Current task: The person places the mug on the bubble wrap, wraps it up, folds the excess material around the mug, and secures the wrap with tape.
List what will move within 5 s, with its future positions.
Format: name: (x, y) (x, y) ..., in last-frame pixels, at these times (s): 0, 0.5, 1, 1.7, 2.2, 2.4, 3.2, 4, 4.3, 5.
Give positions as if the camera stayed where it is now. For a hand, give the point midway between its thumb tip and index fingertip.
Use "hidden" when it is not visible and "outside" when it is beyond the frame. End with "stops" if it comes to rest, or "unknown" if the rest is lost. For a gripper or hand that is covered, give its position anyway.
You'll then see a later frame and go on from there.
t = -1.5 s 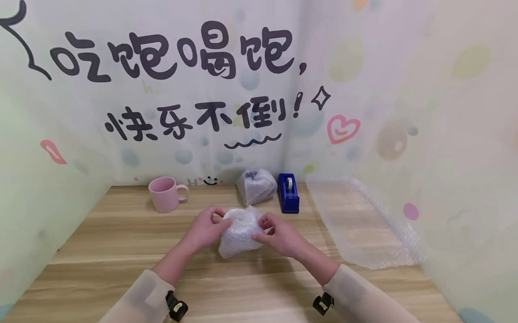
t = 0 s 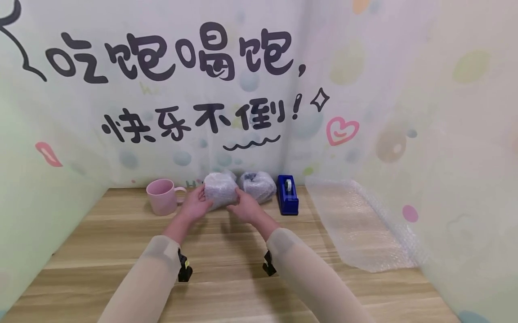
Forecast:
pink mug: (162, 197) (162, 197) (162, 197) (162, 197) (162, 197) (162, 197) (162, 197) (163, 196) (164, 196) (207, 196)
clear bubble wrap sheet: (363, 225) (363, 225) (360, 220) (328, 201) (255, 254) (245, 263) (243, 268) stops
left hand: (208, 192) (199, 220) (189, 235) (187, 231) (193, 235) (205, 258) (202, 270) (161, 190) (164, 189) (206, 191)
right hand: (232, 196) (287, 209) (333, 237) (311, 228) (281, 286) (278, 291) (280, 264) (280, 263) unknown

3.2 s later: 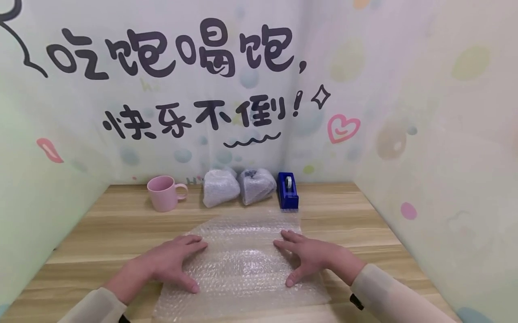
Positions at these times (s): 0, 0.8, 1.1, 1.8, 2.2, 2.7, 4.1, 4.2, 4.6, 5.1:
pink mug: (163, 194) (164, 193) (165, 192) (207, 193) (248, 228) (251, 233) stops
left hand: (202, 266) (161, 187) (165, 186) (206, 188) (247, 222) (252, 226) (252, 231) stops

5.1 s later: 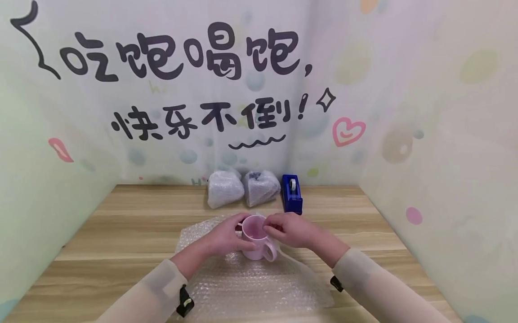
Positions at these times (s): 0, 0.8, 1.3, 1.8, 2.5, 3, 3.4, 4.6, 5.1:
clear bubble wrap sheet: (244, 271) (236, 268) (261, 272) (262, 273) (264, 269) (259, 254) (261, 258) (252, 242) (251, 245)
left hand: (254, 231) (200, 224) (249, 226) (249, 237) (249, 238) (251, 239) (250, 239) (249, 215) (244, 234)
right hand: (264, 230) (265, 231) (266, 231) (264, 231) (261, 229) (253, 292) (249, 312) (256, 223) (256, 240)

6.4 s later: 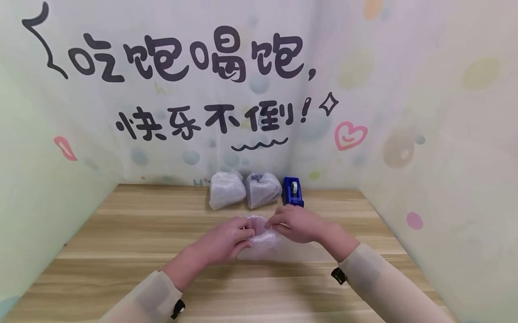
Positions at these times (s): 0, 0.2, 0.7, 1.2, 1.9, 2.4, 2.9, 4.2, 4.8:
left hand: (252, 242) (250, 235) (253, 227) (257, 229) (257, 229) (257, 227) (257, 231) (260, 238) (259, 239)
right hand: (267, 228) (270, 230) (265, 240) (263, 250) (262, 247) (263, 238) (262, 238) (278, 209) (300, 199)

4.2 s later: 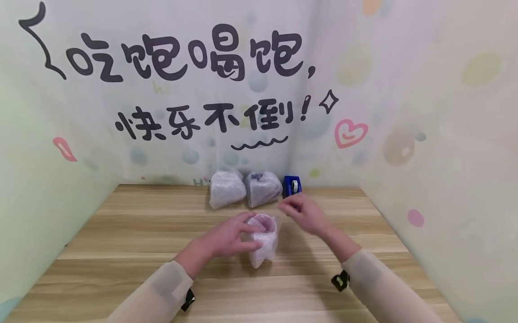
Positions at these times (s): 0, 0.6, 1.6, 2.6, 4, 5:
right hand: (279, 208) (300, 198) (295, 191) (294, 201) (303, 218) (299, 237)

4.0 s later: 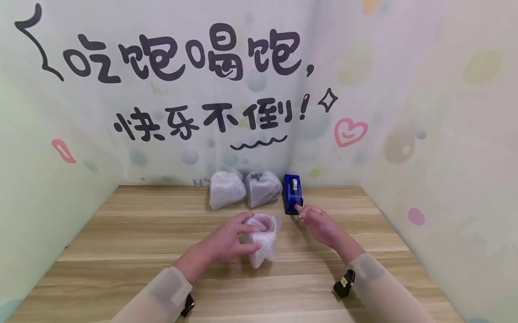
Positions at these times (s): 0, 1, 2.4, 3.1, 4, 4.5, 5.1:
right hand: (303, 217) (299, 236) (294, 210) stops

